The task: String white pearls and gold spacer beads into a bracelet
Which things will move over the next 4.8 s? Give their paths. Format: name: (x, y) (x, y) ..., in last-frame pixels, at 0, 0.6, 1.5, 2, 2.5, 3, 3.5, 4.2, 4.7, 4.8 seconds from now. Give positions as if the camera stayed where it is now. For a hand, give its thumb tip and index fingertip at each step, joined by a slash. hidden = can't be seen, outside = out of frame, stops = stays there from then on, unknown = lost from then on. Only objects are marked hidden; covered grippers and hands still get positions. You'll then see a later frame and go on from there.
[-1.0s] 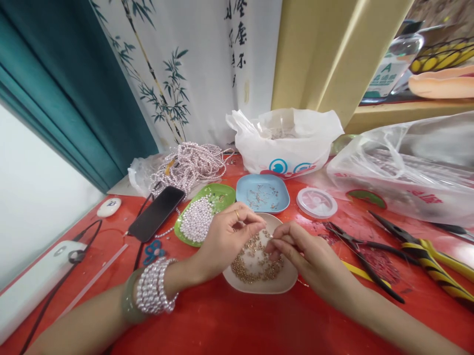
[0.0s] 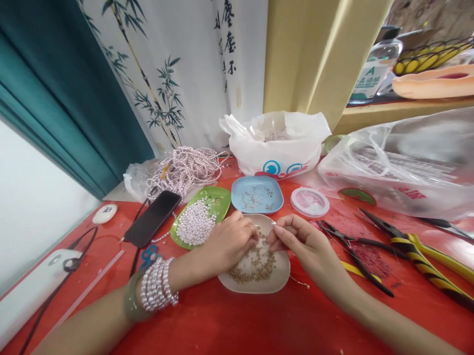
thin beading string with beads: (274, 225) (269, 234) (266, 230) (272, 224) (274, 222) (272, 224) (268, 232) stops
white pearl: hidden hidden hidden hidden hidden (226, 207) (255, 225) (256, 226) (260, 231) hidden
left hand: (257, 240)/(257, 242) (258, 219)/(255, 223) (255, 216)/(258, 221) (246, 222)/(251, 224) (208, 206)/(213, 208) (226, 210)/(228, 210) (256, 225)/(254, 221) (258, 226)/(255, 223) (261, 235)/(261, 226) (260, 234)/(261, 220)
right hand: (275, 228)/(276, 235) (269, 237)/(274, 244) (269, 231)/(270, 240) (272, 223)/(274, 232) (273, 224)/(275, 234) (272, 225)/(274, 235) (270, 234)/(274, 243) (269, 235)/(274, 245) (266, 234)/(268, 244) (267, 233)/(269, 243)

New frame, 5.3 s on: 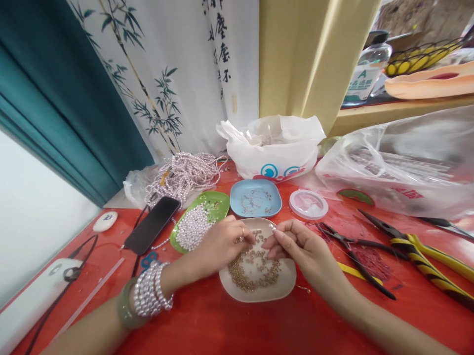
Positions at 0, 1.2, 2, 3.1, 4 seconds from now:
left hand: (250, 243)/(257, 248) (257, 227)/(257, 226) (256, 223)/(253, 222) stops

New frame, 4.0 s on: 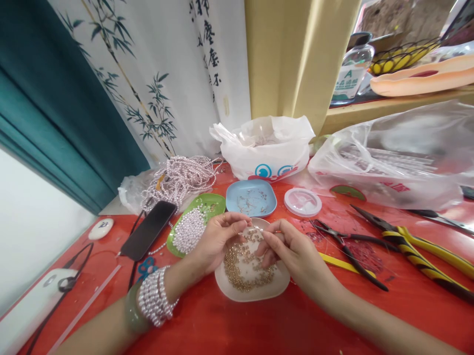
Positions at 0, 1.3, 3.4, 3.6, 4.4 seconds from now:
thin beading string with beads: (261, 231) (261, 236) hidden hidden (272, 214)
gold spacer bead: (248, 222) (254, 230) hidden hidden hidden
left hand: (251, 224)/(248, 221) (251, 225)/(254, 228) (219, 207)/(222, 208) (208, 212)/(213, 212) (222, 215)/(223, 217)

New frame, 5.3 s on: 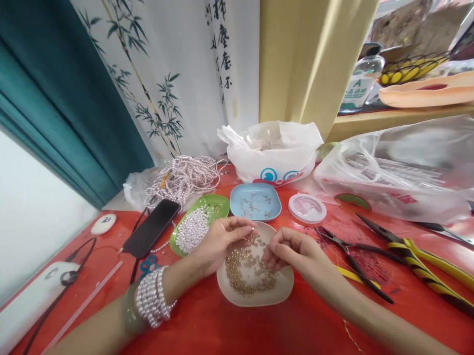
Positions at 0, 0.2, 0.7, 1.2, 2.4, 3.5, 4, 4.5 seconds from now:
white pearl: (253, 229) (253, 229) (254, 232) (253, 233) (259, 243) (262, 247) (271, 240) (269, 243)
left hand: (255, 229)/(254, 227) (253, 229)/(253, 225) (257, 233)/(252, 229) (256, 235)/(251, 229) (261, 246)/(257, 239) (264, 252)/(262, 243) (249, 250)/(259, 257) (255, 259)/(254, 261)
right hand: (270, 248)/(274, 257) (270, 248)/(275, 256) (269, 254)/(273, 260) (270, 254)/(274, 260) (262, 255)/(262, 259) (262, 247)/(264, 256) (271, 241)/(266, 233) (270, 243)/(268, 237)

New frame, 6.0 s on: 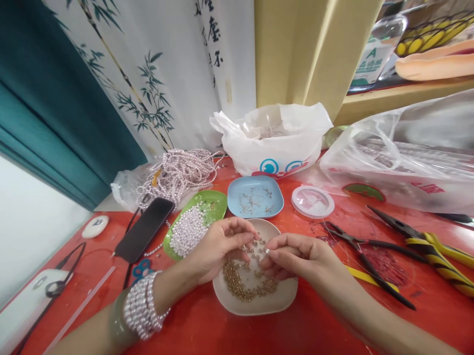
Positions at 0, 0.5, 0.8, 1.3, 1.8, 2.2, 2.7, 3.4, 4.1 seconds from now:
white pearl: hidden hidden hidden hidden (241, 220) (256, 236) (257, 237) (259, 242) (260, 247)
left hand: (257, 235)/(255, 235) (259, 239)/(257, 237) (241, 226)/(245, 216) (201, 208)/(208, 209) (240, 219)/(239, 217) (258, 238)/(255, 232) (260, 240)/(257, 235) (262, 244)/(258, 238) (264, 252)/(259, 244)

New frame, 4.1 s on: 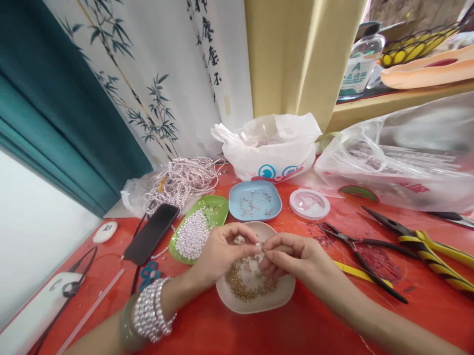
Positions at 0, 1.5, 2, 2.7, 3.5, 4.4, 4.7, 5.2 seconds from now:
thin beading string with beads: (263, 249) (262, 249) (263, 250) (272, 230) (267, 249) (266, 247) (265, 249) (265, 244)
left hand: (262, 250)/(257, 243) (260, 244)/(260, 248) (255, 237)/(258, 239) (262, 263)/(264, 266) (261, 237)/(258, 235) (264, 236)/(262, 241) (263, 235)/(262, 240) (241, 212)/(244, 209)
right hand: (263, 251)/(264, 253) (260, 252)/(257, 245) (264, 251)/(265, 261) (274, 228)/(275, 236) (267, 249)/(273, 263) (266, 249)/(272, 260) (266, 249)/(271, 260) (263, 243)/(267, 256)

